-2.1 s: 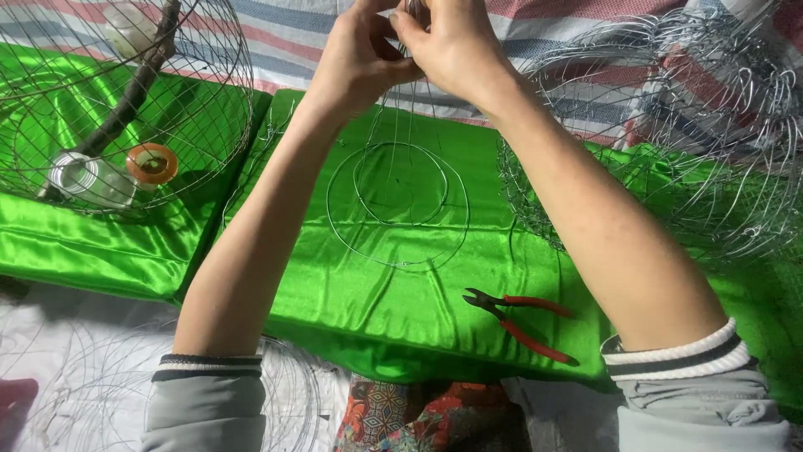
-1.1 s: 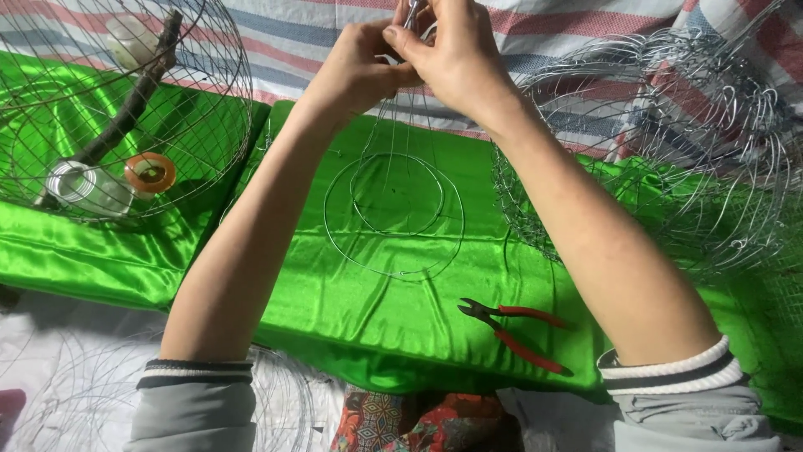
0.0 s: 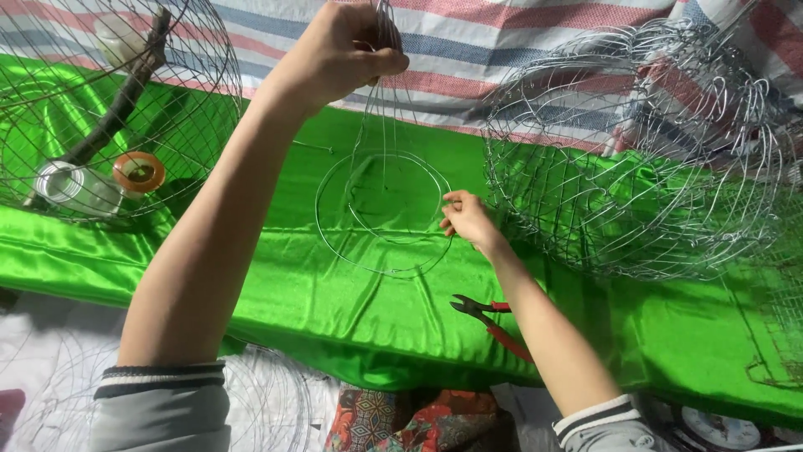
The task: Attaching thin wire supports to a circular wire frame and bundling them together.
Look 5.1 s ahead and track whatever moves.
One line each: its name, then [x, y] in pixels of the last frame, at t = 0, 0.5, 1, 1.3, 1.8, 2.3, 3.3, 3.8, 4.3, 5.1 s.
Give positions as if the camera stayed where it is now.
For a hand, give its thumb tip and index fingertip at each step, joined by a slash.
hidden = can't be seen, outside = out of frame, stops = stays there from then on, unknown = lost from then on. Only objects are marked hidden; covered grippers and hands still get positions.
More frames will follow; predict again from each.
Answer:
left hand: [403, 66]/[397, 63] [391, 49]/[381, 56] [385, 63]/[375, 65] [395, 76]/[383, 75] [409, 82]/[395, 81] [409, 85]/[396, 84] [400, 73]/[398, 81] [424, 68]/[394, 77] [412, 55]/[406, 64] [412, 51]/[401, 49]
right hand: [446, 210]/[444, 198] [426, 214]/[426, 203] [432, 215]/[430, 210] [433, 218]/[430, 210] [444, 165]/[436, 163] [411, 107]/[409, 109] [381, 72]/[403, 11] [378, 24]/[386, 15] [378, 16]/[386, 9] [430, 86]/[424, 47]

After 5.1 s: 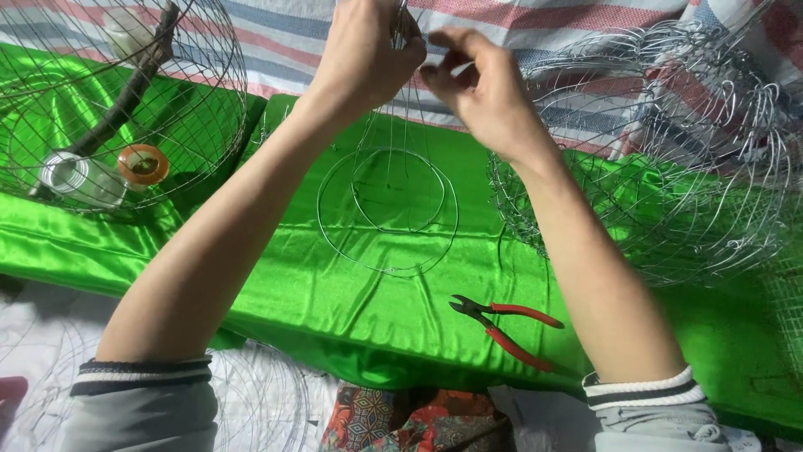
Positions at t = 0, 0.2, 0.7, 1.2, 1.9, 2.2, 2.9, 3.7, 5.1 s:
left hand: [412, 45]/[401, 43] [429, 41]/[410, 36] [421, 17]/[413, 21] [425, 17]/[405, 22] [424, 19]/[400, 25] [434, 21]/[405, 24] outside/[430, 13] [344, 170]/[345, 169] [347, 174]/[346, 174]
right hand: [428, 80]/[423, 42] [406, 97]/[403, 48] [398, 74]/[409, 78] [400, 46]/[423, 75] [391, 53]/[414, 79] [399, 56]/[414, 85] [406, 47]/[413, 63] outside/[403, 16] [411, 10]/[422, 26]

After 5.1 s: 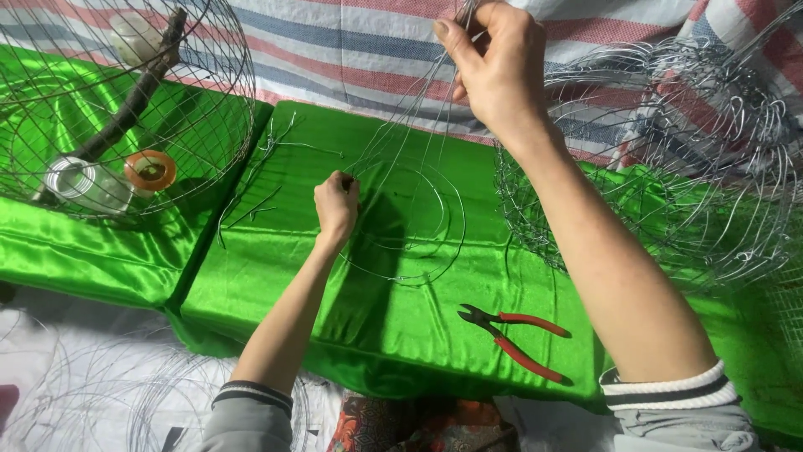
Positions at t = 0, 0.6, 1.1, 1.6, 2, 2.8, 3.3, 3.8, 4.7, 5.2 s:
left hand: [354, 180]/[353, 180] [361, 196]/[358, 198] [366, 204]/[362, 205] [364, 205]/[363, 203] [364, 192]/[369, 186] [358, 194]/[365, 191] [361, 186]/[367, 181] [367, 189]/[370, 182] [366, 196]/[365, 186] [365, 196]/[367, 188]
right hand: [436, 21]/[444, 37] [431, 25]/[438, 42] [411, 42]/[424, 56] [412, 46]/[424, 60] [412, 47]/[422, 61] [428, 24]/[443, 51] [425, 36]/[433, 55] [421, 44]/[434, 63] [432, 51]/[448, 70] [439, 52]/[451, 69]

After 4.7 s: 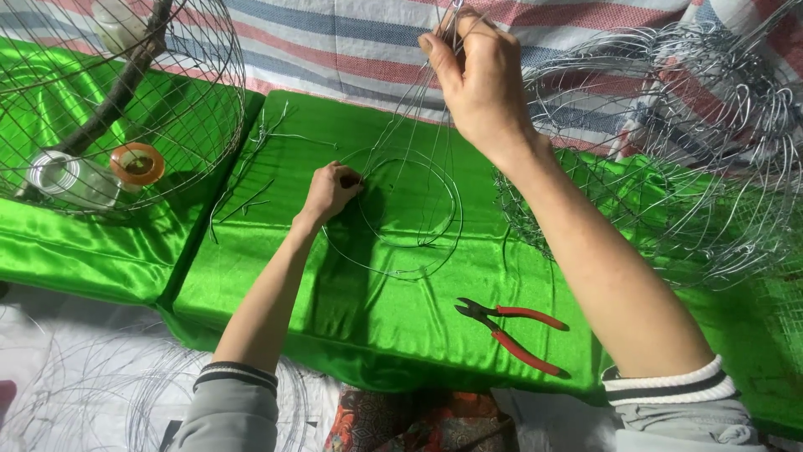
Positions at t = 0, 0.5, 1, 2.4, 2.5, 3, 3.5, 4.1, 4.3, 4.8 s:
bundle of thin support wires with small wire ring: [418, 122] [420, 122] [413, 122] [415, 116] [415, 115] [407, 114] [410, 109] [397, 114] [400, 115] [400, 121]
left hand: [359, 187]/[359, 177] [359, 187]/[361, 179] [351, 186]/[355, 180] [340, 183]/[346, 171] [330, 175]/[338, 163] [272, 189]/[276, 169] [269, 195]/[277, 168] [304, 164]/[321, 153] [303, 166]/[319, 152] [305, 152]/[322, 142]
right hand: [423, 35]/[440, 55] [430, 36]/[443, 54] [412, 32]/[427, 51] [414, 20]/[426, 37] [412, 13]/[425, 30] [407, 4]/outside outside [391, 9]/[405, 24] [396, 14]/[406, 30] [400, 40]/[410, 52]

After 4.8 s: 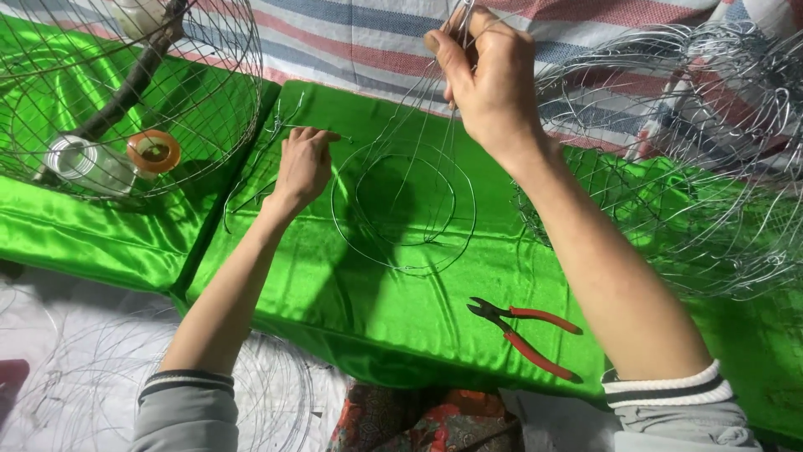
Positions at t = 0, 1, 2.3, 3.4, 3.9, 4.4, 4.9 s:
left hand: [319, 146]/[337, 136] [488, 38]/[440, 30] [474, 11]/[469, 9] [469, 10]/[455, 28] [479, 22]/[434, 61] [248, 159]/[246, 140] [264, 208]/[266, 198]
right hand: [429, 34]/[438, 47] [457, 46]/[445, 66] [445, 45]/[445, 49] [447, 35]/[467, 73] [448, 38]/[441, 51] [440, 29]/[429, 39] [448, 30]/[434, 61]

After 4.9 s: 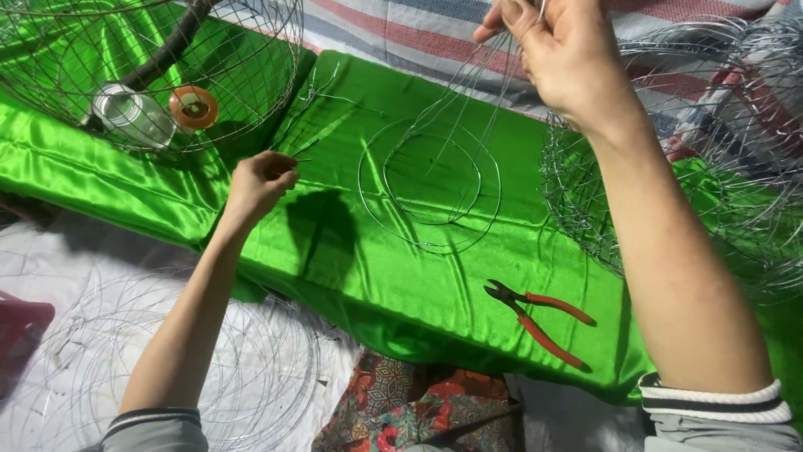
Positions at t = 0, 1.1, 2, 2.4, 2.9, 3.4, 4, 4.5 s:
short piece of thin wire: [300, 161] [372, 192] stops
left hand: [297, 173]/[299, 164] [364, 194]/[364, 184] [360, 193]/[363, 186] [340, 192]/[343, 186] [330, 202]/[333, 194] [302, 186]/[297, 164] [304, 193]/[292, 170] [306, 193]/[293, 170]
right hand: outside/[486, 31] outside/[491, 14] outside outside/[482, 26] outside/[487, 21] outside/[491, 10] outside/[476, 39] outside/[490, 3]

